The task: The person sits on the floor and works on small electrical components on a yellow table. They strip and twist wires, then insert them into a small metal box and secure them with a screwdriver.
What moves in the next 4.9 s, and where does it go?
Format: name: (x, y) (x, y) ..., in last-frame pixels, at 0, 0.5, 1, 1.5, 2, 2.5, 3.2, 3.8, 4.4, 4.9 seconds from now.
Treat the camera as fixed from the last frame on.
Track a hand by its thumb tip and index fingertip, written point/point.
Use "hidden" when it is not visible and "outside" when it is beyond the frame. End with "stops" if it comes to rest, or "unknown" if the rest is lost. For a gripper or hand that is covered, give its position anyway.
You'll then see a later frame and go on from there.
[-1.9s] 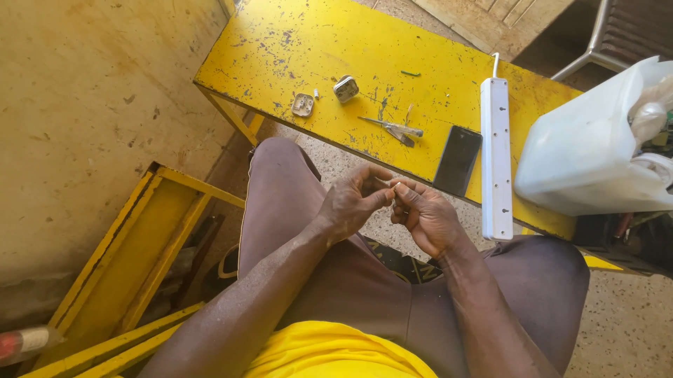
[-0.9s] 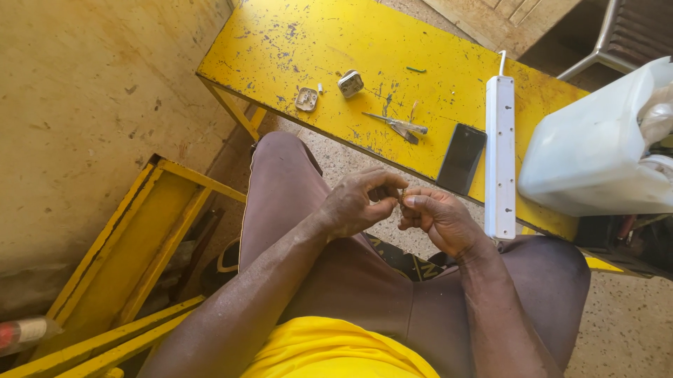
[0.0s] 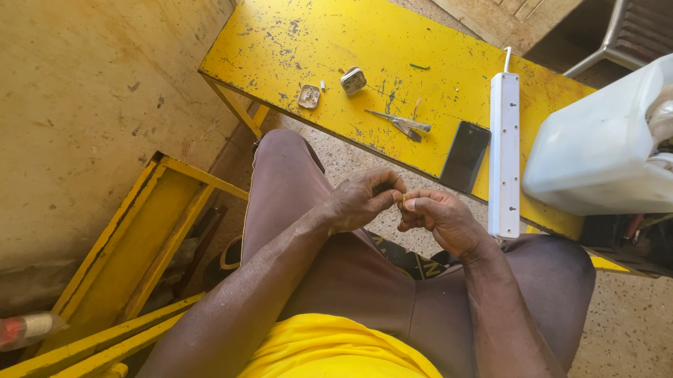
open white electrical plug body: (353, 81) (353, 81) (353, 81) (353, 81) (353, 81) (353, 81) (353, 81) (353, 81) (355, 77) (381, 108)
small fuse with thin copper wire: (404, 200) (398, 199) (398, 202) (408, 198) (408, 202) (405, 208) (406, 210) hidden hidden (403, 143)
left hand: (398, 195)/(404, 194) (392, 188)/(395, 187) (396, 190)/(407, 189) (413, 210)/(417, 187) (417, 212)/(413, 190) (420, 217)/(393, 214) (417, 222)/(393, 217) (419, 218)/(391, 207) (347, 68)/(340, 58) (369, 101)/(368, 103)
right hand: (407, 204)/(398, 202) (405, 199)/(396, 204) (401, 200)/(396, 202) (411, 197)/(406, 203) (411, 200)/(407, 206) (407, 209)/(404, 217) (407, 211)/(408, 220) (403, 198)/(405, 200) (394, 128)/(398, 119) (407, 149)/(408, 140)

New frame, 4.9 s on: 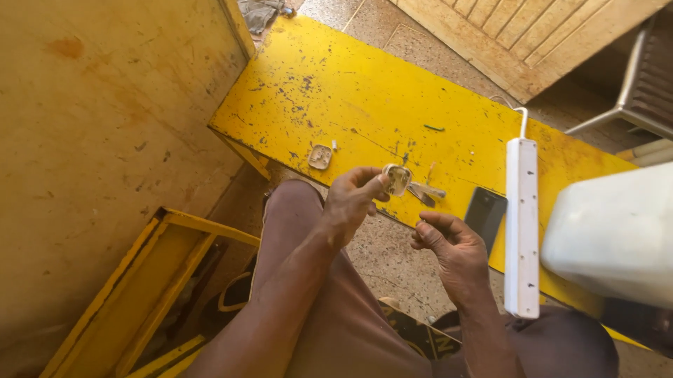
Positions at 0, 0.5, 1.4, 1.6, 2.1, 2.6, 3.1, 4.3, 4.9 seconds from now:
open white electrical plug body: (396, 180) (424, 254) (420, 264) (419, 268) (421, 268) (418, 264) (412, 262) (417, 245) (414, 247)
small fuse with thin copper wire: (420, 220) (447, 259) hidden hidden hidden hidden hidden hidden hidden
left hand: (385, 178)/(383, 174) (411, 255)/(414, 243) (411, 266)/(417, 254) (410, 266)/(415, 254) (416, 280)/(418, 258) (415, 278)/(416, 257) (414, 273)/(415, 259) (414, 259)/(413, 234) (408, 252)/(412, 237)
right hand: (424, 228)/(425, 216) (459, 260)/(462, 245) (425, 275)/(422, 263) (423, 274)/(421, 263) (421, 278)/(425, 258) (420, 273)/(421, 245) (415, 270)/(414, 245) (417, 264)/(423, 240) (416, 260)/(428, 236)

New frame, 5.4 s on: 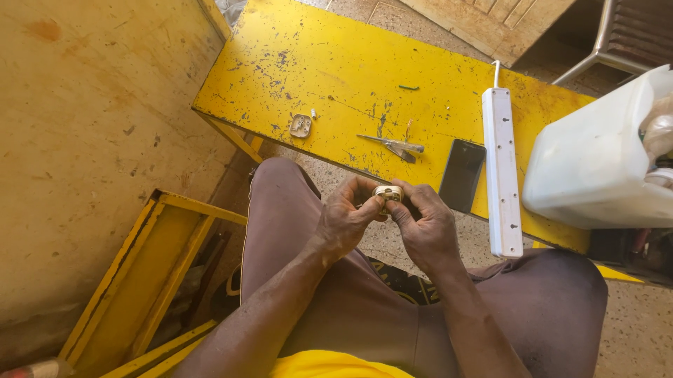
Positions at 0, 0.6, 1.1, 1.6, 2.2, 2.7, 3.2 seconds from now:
open white electrical plug body: (388, 195) (390, 199) (392, 198) (347, 144) (361, 130) (378, 94) (378, 94)
left hand: (382, 199)/(381, 190) (382, 200)/(388, 185) (382, 196)/(388, 185) (343, 139)/(337, 129) (365, 122)/(360, 116) (372, 86)/(360, 79) (337, 71)/(342, 61)
right hand: (388, 200)/(395, 178) (400, 196)/(395, 184) (401, 193)/(397, 183) (449, 170)/(445, 164) (454, 176)/(449, 170) (455, 144)/(456, 133) (408, 119)/(414, 131)

